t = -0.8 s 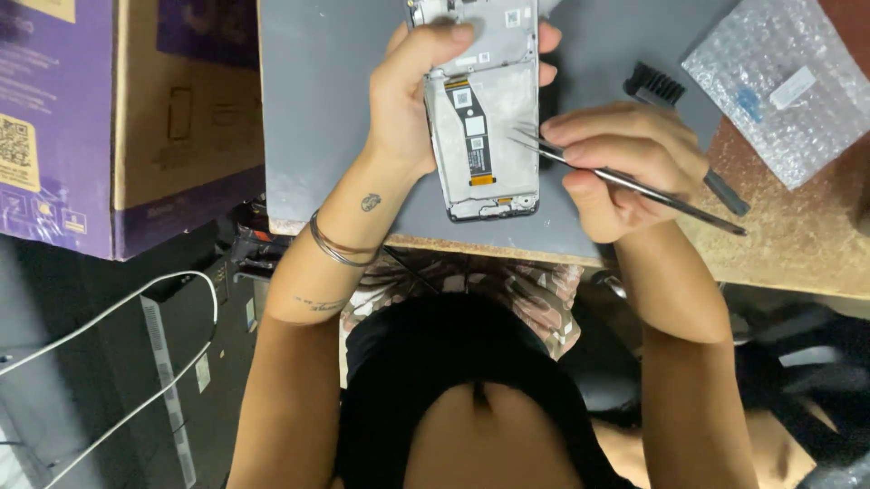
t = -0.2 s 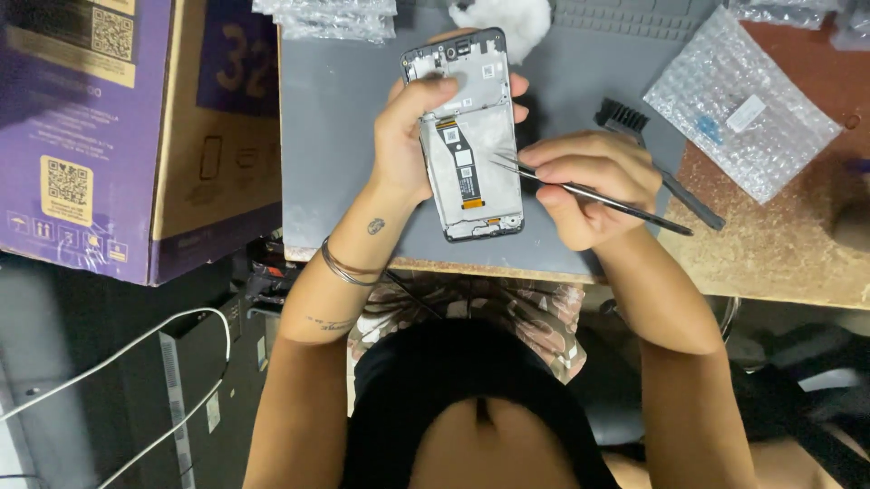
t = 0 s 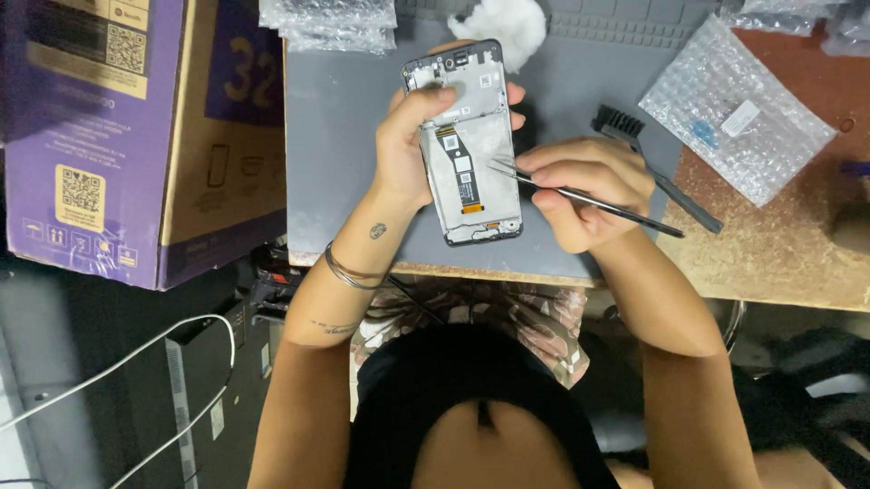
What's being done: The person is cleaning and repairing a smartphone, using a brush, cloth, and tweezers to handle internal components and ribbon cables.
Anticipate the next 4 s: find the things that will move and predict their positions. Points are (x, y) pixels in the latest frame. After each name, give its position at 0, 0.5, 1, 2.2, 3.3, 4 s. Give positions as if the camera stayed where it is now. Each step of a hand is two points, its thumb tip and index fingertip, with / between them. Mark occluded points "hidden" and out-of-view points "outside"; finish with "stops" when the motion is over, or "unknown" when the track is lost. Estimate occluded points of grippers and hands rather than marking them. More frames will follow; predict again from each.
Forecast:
opened smartphone frame with ribbon cable: (466, 144) (461, 137) (492, 162) (494, 167) stops
long metal tweezers: (587, 200) (591, 194) (577, 180) stops
left hand: (452, 95)/(478, 53) (436, 84)/(470, 49) (458, 94)/(518, 84) (480, 107)/(530, 98) stops
right hand: (537, 192)/(539, 176) (547, 183)/(549, 168) (536, 177)/(545, 156) stops

